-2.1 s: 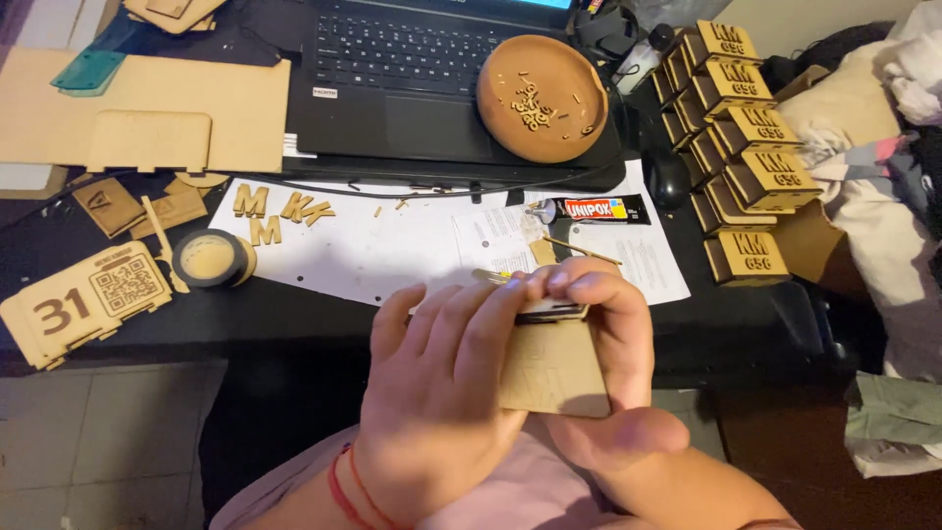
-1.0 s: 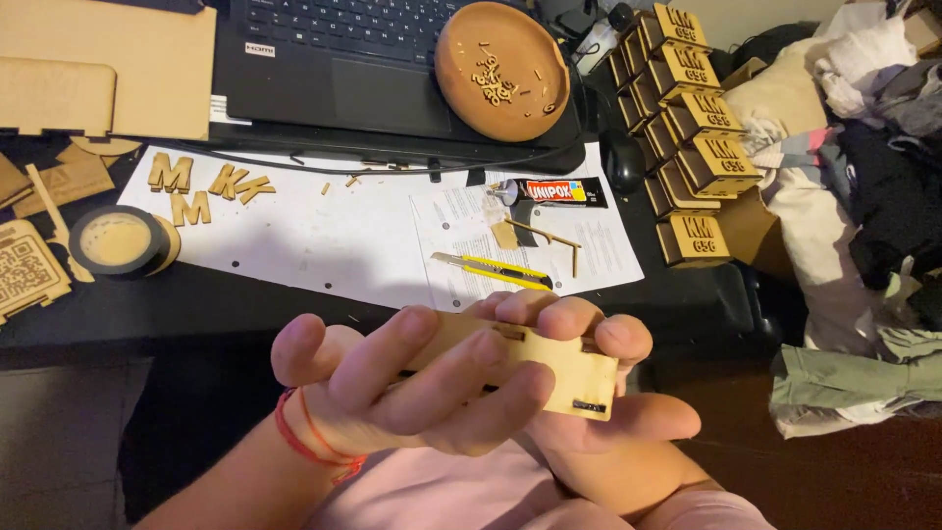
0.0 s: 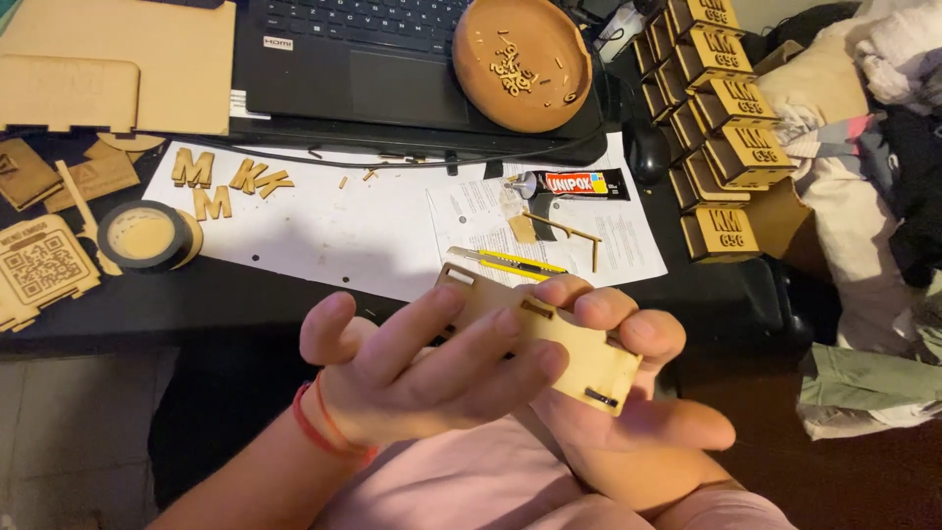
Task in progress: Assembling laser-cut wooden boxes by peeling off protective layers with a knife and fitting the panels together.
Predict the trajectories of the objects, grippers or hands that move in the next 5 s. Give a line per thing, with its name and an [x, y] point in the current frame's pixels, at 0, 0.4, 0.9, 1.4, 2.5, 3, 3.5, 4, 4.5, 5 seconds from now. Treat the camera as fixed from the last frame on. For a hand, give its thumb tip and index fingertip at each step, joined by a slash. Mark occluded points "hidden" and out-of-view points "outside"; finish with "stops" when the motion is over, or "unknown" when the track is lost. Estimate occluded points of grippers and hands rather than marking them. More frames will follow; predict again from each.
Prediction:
L-shaped wooden box assembly with slotted base: [533, 333] [540, 315] [522, 286] [529, 295] [523, 327] [530, 334] [526, 341] [512, 346] [517, 332] [519, 329]
left hand: [558, 367]/[552, 343] [565, 339]/[563, 316] [520, 311]/[541, 284] [528, 315]/[547, 287] [496, 358]/[505, 265] [499, 375]/[511, 275] [498, 375]/[507, 282] [492, 379]/[496, 286] [506, 366]/[495, 253] [499, 413]/[452, 269]
right hand: [718, 433]/[636, 333] [717, 372]/[636, 289] [598, 350]/[575, 243] [609, 331]/[576, 256] [693, 396]/[538, 267] [672, 355]/[547, 290] [666, 351]/[540, 297] [650, 355]/[525, 299] [715, 361]/[552, 271] [715, 379]/[582, 222]

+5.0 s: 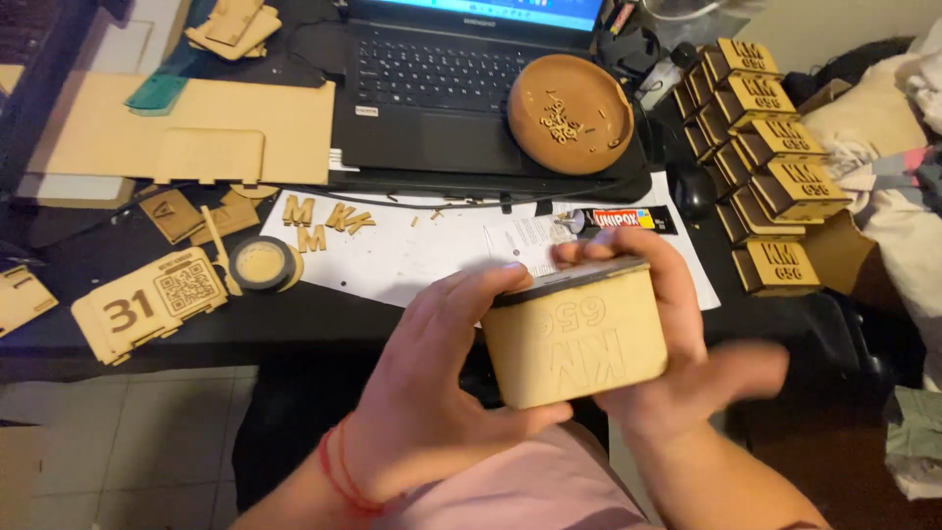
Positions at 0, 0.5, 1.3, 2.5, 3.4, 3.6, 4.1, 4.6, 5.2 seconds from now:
L-shaped wooden box assembly with slotted base: [574, 333] [579, 385] [595, 425] [633, 354] [491, 264] [458, 269] [445, 258] [445, 266] [431, 258]
left hand: [557, 412]/[518, 282] [561, 495]/[547, 317] [585, 510]/[572, 338] [625, 449]/[588, 264] [482, 267]/[463, 235] [448, 221]/[431, 256] [414, 255]/[412, 231] [418, 260]/[416, 261] [328, 290]/[324, 258]
right hand: [746, 369]/[626, 245] [615, 483]/[616, 299] [610, 501]/[643, 351] [645, 444]/[664, 273] [540, 296]/[532, 210] [483, 250]/[481, 229] [466, 259]/[455, 252] [467, 261]/[472, 257] [463, 269]/[450, 238]

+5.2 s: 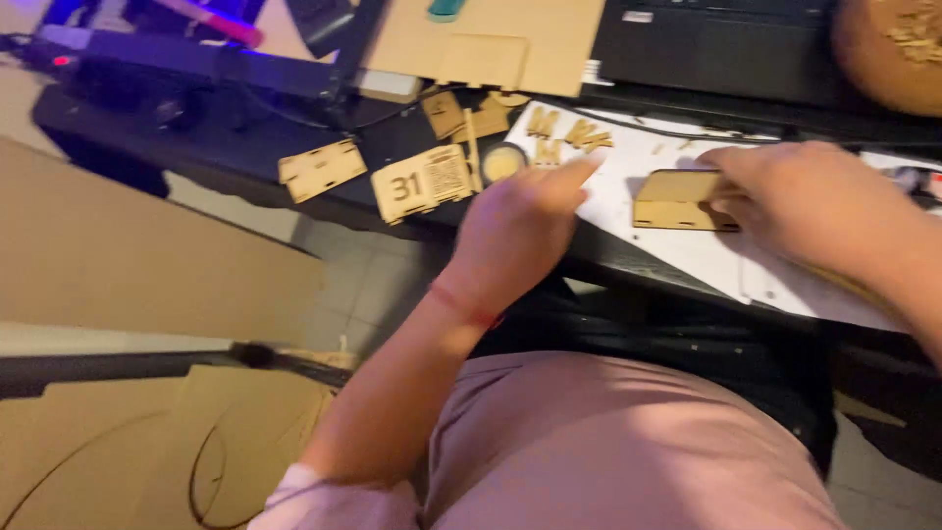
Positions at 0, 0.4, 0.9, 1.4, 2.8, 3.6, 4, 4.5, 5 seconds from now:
L-shaped wooden box assembly with slotted base: [689, 199] [734, 201] stops
wooden panel engraved with 31 and a QR code: [421, 183] [444, 171] [408, 169] [457, 252] [522, 317] [539, 304] [582, 310] [629, 287] [721, 296]
thin wooden stick: outside outside outside outside [932, 234] outside outside outside outside
left hand: [579, 205]/[586, 174] [455, 206]/[442, 165] [425, 196]/[420, 146] [486, 249]/[476, 194] [512, 326]/[538, 272] [557, 298]/[532, 229] [607, 294]/[604, 229] [660, 277]/[679, 216] [741, 283]/[746, 272]
right hand: [725, 221]/[720, 181] [844, 208]/[879, 105] outside outside outside outside outside outside outside

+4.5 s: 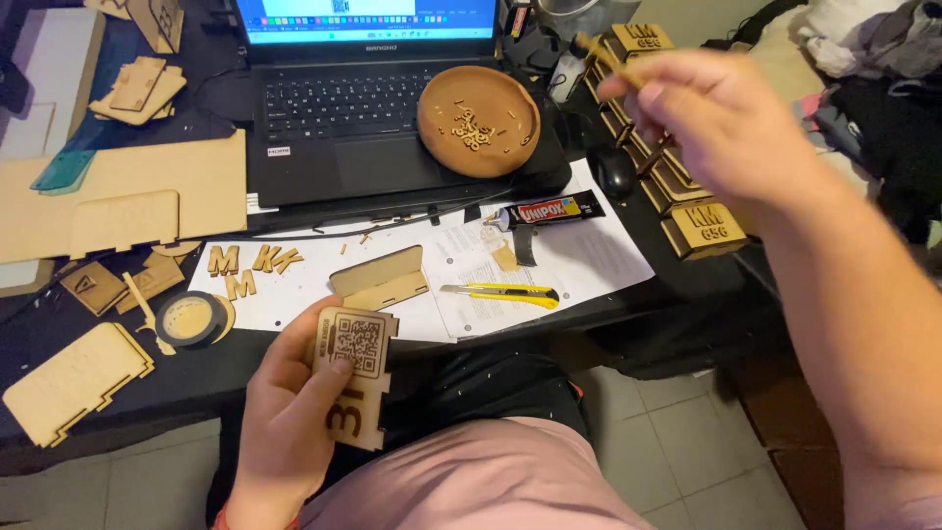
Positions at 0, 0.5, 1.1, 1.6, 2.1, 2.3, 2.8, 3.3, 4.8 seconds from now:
wooden panel engraved with 31 and a QR code: [350, 377] [390, 364] [421, 362] [422, 359] [422, 358] [422, 357] [426, 355] [427, 351] [433, 335]
thin wooden stick: [609, 62] [558, 295] [515, 305] [517, 307] [515, 312] [520, 307] [528, 277] [518, 312] [511, 348]
left hand: [343, 364]/[340, 305] [369, 348]/[377, 335] [404, 348]/[407, 330] [406, 349]/[407, 329] [405, 348]/[407, 330] [408, 346]/[407, 331] [410, 341]/[412, 321] [410, 338]/[411, 315] [415, 324]/[418, 300]
right hand: [645, 95]/[606, 94] [586, 295]/[577, 294] [529, 306]/[534, 301] [538, 316]/[543, 308] [539, 314]/[541, 309] [541, 309]/[545, 302] [547, 284]/[553, 285] [539, 313]/[544, 309] [530, 348]/[530, 350]

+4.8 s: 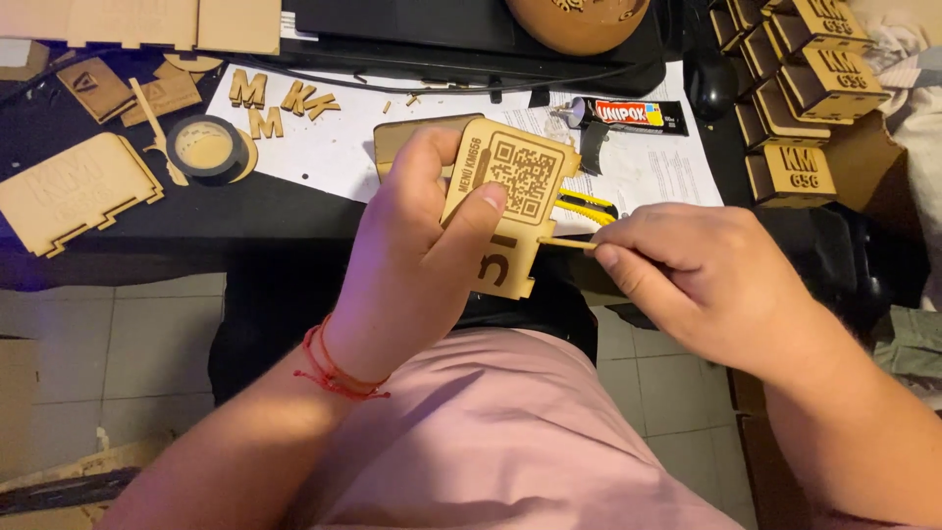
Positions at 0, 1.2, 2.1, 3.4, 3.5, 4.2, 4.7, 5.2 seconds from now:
wooden panel engraved with 31 and a QR code: [503, 208] [409, 219] [404, 228] [430, 233] [435, 231] [458, 144] [495, 132] [498, 134]
thin wooden stick: [586, 244] [577, 133] [603, 95] [734, 73] [725, 78] [627, 224] [595, 240] [588, 239]
left hand: [488, 187]/[490, 164] [395, 195]/[397, 184] [390, 211]/[393, 190] [422, 215]/[428, 195] [428, 215]/[434, 195] [445, 128]/[432, 100] [486, 116]/[478, 76] [493, 118]/[484, 76]
right hand: [607, 250]/[601, 254] [595, 144]/[589, 153] [622, 110]/[609, 123] [720, 114]/[739, 103] [716, 107]/[740, 105] [633, 236]/[637, 244] [625, 245]/[624, 242] [618, 243]/[621, 244]

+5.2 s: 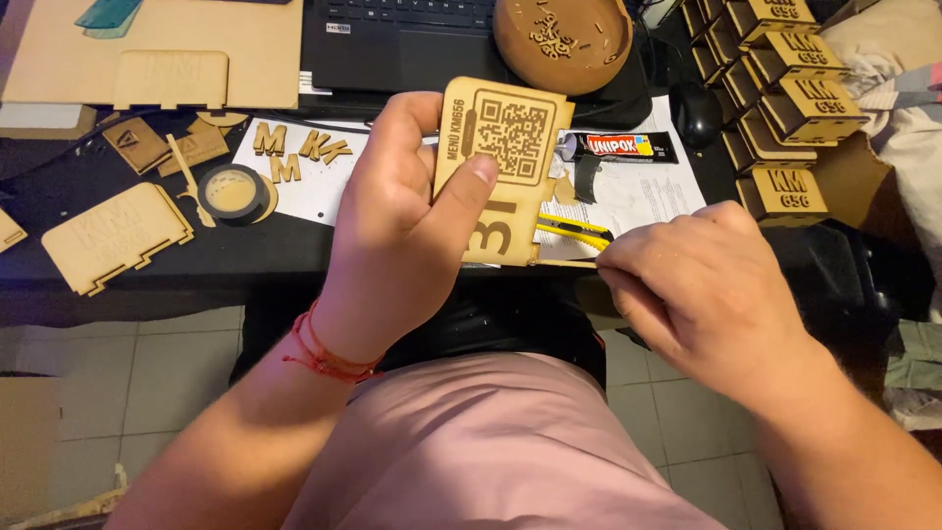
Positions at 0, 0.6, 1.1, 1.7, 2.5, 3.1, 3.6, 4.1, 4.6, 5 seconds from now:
wooden panel engraved with 31 and a QR code: [495, 174] [505, 175] [510, 175] [508, 176] [512, 259] [501, 254] [511, 245] stops
thin wooden stick: [583, 264] [589, 253] [591, 261] [605, 241] [683, 218] [589, 275] [593, 280] [606, 271] stops
left hand: [489, 161]/[481, 126] [496, 164]/[488, 127] [503, 166]/[493, 127] [498, 168]/[490, 133] [458, 263]/[493, 261] [484, 273]/[476, 270] [495, 266]/[485, 263] [504, 266]/[493, 261] [502, 266]/[494, 264] [503, 267]/[493, 270]
right hand: [611, 266]/[613, 267] [619, 254]/[619, 253] [618, 264]/[616, 259] [639, 249]/[630, 251] [705, 230]/[698, 231] [622, 281]/[612, 280] [618, 285]/[613, 286] [630, 280]/[623, 285] [629, 283]/[625, 297] [626, 284]/[624, 303]

